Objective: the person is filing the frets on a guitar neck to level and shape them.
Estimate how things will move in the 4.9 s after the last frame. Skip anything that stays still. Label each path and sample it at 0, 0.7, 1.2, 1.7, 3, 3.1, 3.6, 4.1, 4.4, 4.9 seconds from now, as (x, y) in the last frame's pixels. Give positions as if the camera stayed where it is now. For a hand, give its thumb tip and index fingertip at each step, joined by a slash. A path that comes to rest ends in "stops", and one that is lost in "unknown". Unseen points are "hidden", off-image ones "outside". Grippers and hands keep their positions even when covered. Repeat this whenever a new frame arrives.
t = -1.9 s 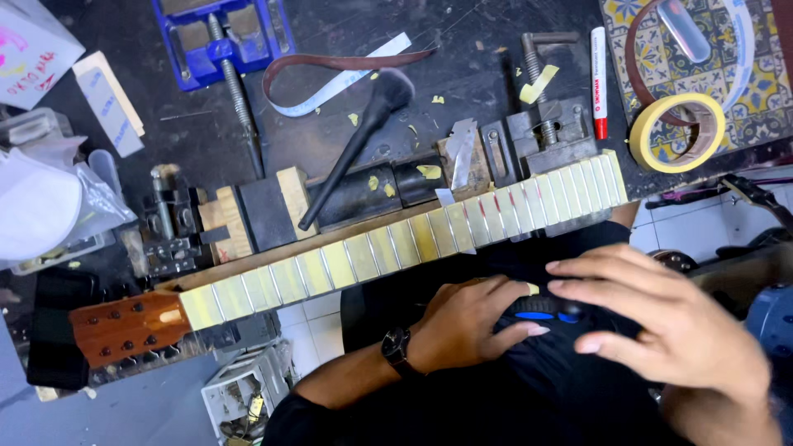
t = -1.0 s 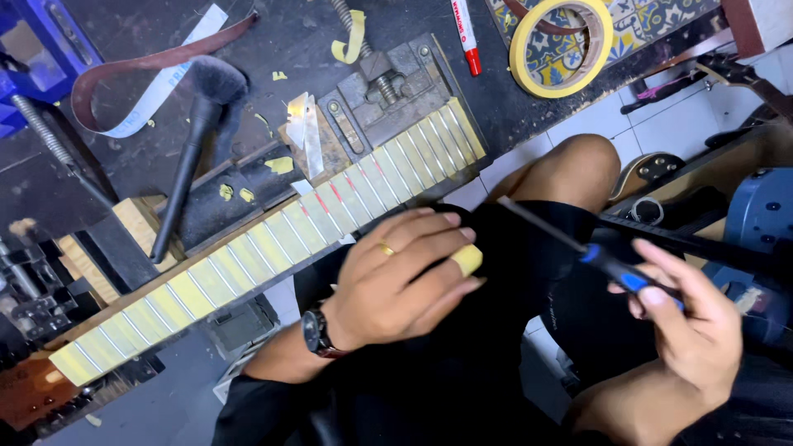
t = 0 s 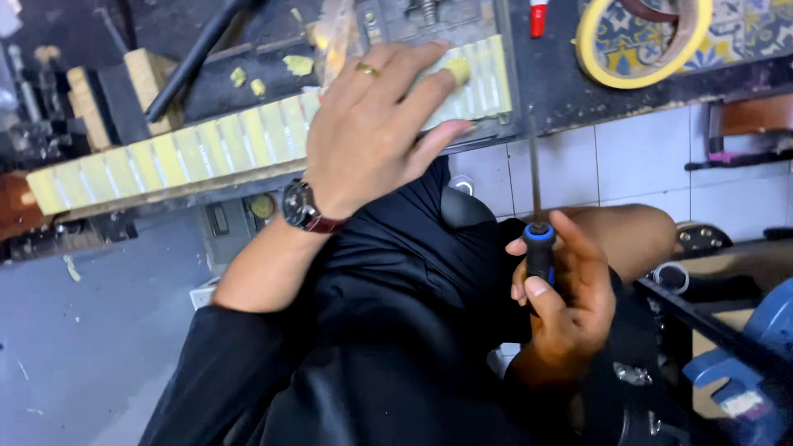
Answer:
fret file with black and blue handle: (538, 218) (420, 258) (415, 246) (410, 232) (576, 188) (561, 189) (534, 192) (532, 185) (522, 108) (526, 110)
left hand: (473, 118)/(439, 84) (306, 210)/(297, 211) (258, 146)/(246, 157) (254, 142)/(254, 154) (490, 114)/(479, 76) (507, 114)/(497, 75) (469, 115)/(514, 101) (477, 120)/(526, 97) (474, 113)/(524, 95) (471, 115)/(515, 91)
right hand: (534, 280)/(552, 219) (395, 320)/(437, 273) (456, 281)/(444, 253) (392, 298)/(414, 275) (581, 252)/(608, 202) (563, 251)/(588, 201) (538, 253)/(552, 206) (536, 238)/(549, 196) (535, 167)/(541, 120) (539, 176)/(545, 125)

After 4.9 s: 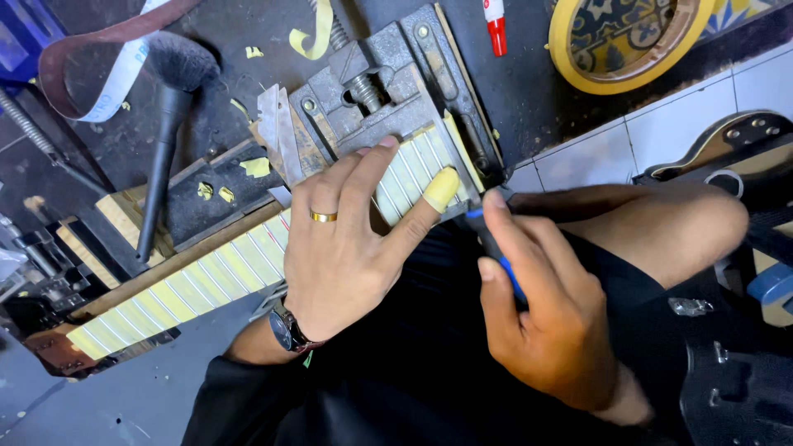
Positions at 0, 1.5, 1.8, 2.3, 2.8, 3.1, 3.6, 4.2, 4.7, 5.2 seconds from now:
fret file with black and blue handle: (471, 192) (499, 264) (474, 201) (477, 201) (486, 238) (501, 263) (501, 263) (478, 214) (471, 200) (478, 206)
left hand: (419, 192)/(453, 177) (407, 202)/(448, 177) (397, 204)/(447, 179) (401, 199)/(456, 184) (429, 206)/(454, 185) (428, 206)/(455, 182) (448, 204)/(421, 160) (431, 188)/(449, 168) (418, 207)/(457, 179) (429, 202)/(458, 187)
right hand: (500, 266)/(496, 207) (508, 321)/(514, 275) (492, 273)/(493, 229) (500, 264)/(499, 212) (503, 295)/(511, 260) (508, 316)/(520, 282) (517, 311)/(526, 279) (492, 278)/(503, 240) (489, 273)/(493, 229) (497, 278)/(504, 228)

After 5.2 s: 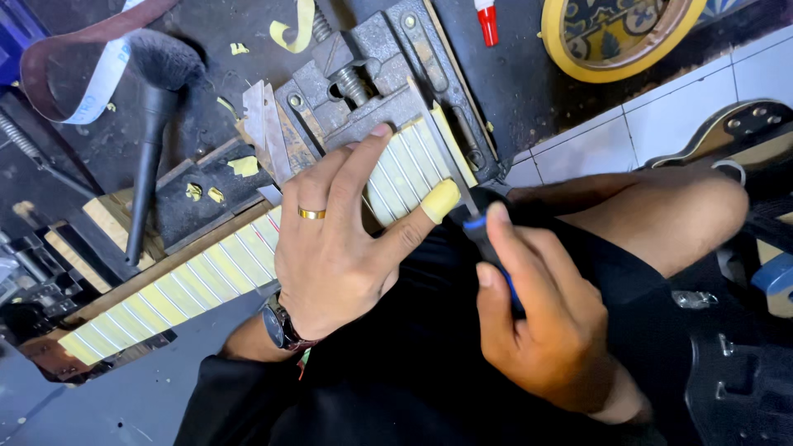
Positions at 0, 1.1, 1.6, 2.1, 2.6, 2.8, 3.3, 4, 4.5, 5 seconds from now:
fret file with black and blue handle: (468, 201) (482, 230) (485, 237) (491, 249) (500, 258) (489, 237) (482, 227) (504, 219) (496, 245) (478, 228)
left hand: (418, 198)/(447, 181) (407, 191)/(448, 182) (417, 192)/(447, 174) (416, 203)/(444, 179) (440, 213)/(378, 143) (438, 211)/(377, 141) (435, 213)/(377, 141) (413, 201)/(450, 197) (413, 202)/(452, 194) (396, 201)/(448, 182)
right hand: (490, 275)/(495, 223) (493, 288)/(501, 247) (492, 294)/(500, 252) (502, 310)/(510, 269) (514, 321)/(517, 270) (511, 300)/(520, 253) (503, 292)/(512, 245) (514, 286)/(520, 229) (521, 309)/(525, 261) (507, 291)/(502, 245)

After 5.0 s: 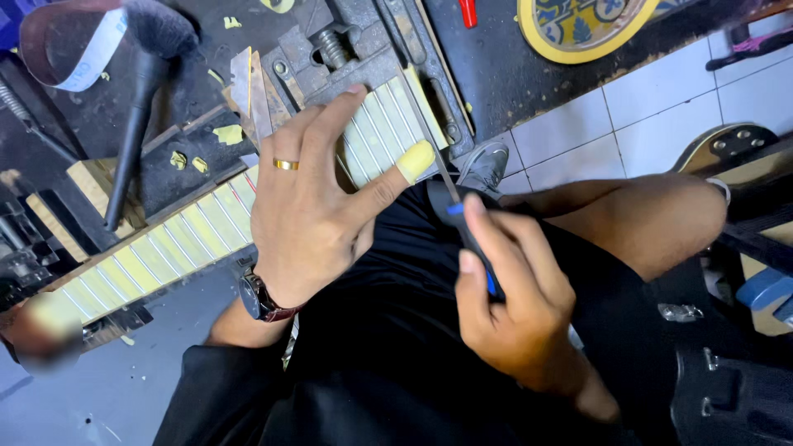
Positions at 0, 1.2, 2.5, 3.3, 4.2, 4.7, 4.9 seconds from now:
fret file with black and blue handle: (451, 188) (516, 197) (487, 186) (496, 224) (439, 153) (450, 162) (462, 203)
left hand: (373, 163)/(423, 141) (367, 170)/(393, 156) (368, 172)/(395, 164) (374, 162)/(386, 158) (371, 160)/(410, 133) (373, 158)/(411, 133) (367, 159)/(402, 155)
right hand: (477, 253)/(473, 205) (525, 249)/(539, 218) (493, 255)/(521, 216) (502, 299)/(521, 261) (467, 230)/(438, 186) (490, 248)/(452, 192) (477, 265)/(473, 228)

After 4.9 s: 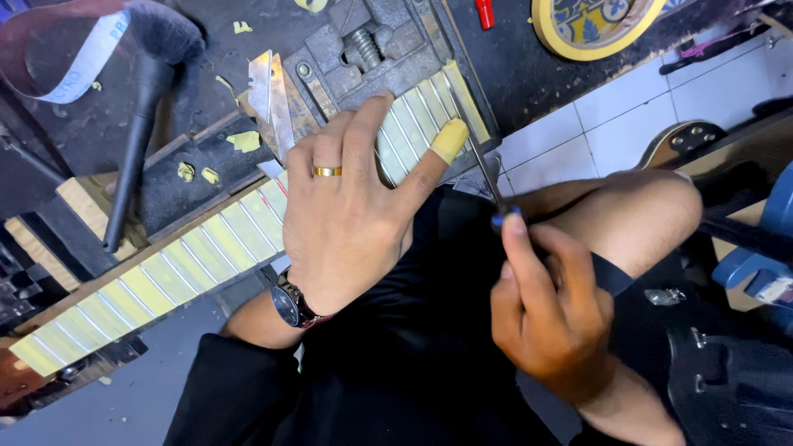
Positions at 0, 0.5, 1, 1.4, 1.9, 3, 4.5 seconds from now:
fret file with black and blue handle: (496, 196) (478, 154) (510, 219) (485, 174) (476, 158) (507, 223) (509, 221)
left hand: (397, 158)/(433, 152) (398, 158)/(434, 146) (411, 156)/(460, 141) (425, 162)/(461, 139) (386, 169)/(437, 141) (382, 165)/(451, 128) (385, 167)/(449, 133)
right hand: (514, 256)/(510, 219) (513, 219)/(490, 181) (524, 279)/(522, 243) (498, 228)/(500, 199) (494, 214)/(494, 180) (513, 269)/(522, 233) (516, 267)/(522, 230)

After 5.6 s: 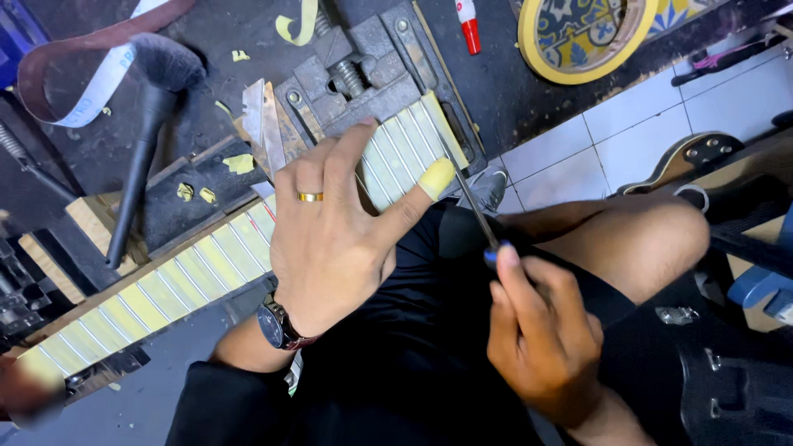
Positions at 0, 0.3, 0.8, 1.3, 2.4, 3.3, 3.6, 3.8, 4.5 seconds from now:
fret file with black and blue handle: (487, 232) (475, 219) (495, 245) (475, 213) (502, 253) (515, 210) (493, 231) (501, 261) (460, 170)
left hand: (378, 191)/(441, 161) (374, 192)/(430, 170) (375, 183)/(442, 162) (377, 187)/(441, 161) (397, 174)/(441, 166) (393, 182)/(435, 165) (393, 184)/(431, 166) (416, 188)/(432, 158) (395, 185)/(421, 150)
right hand: (499, 281)/(506, 249) (488, 267)/(487, 237) (503, 290)/(511, 262) (486, 268)/(492, 230) (522, 301)/(523, 266) (543, 277)/(545, 220) (528, 296)/(525, 246) (522, 313)/(527, 270) (495, 241)/(487, 187)

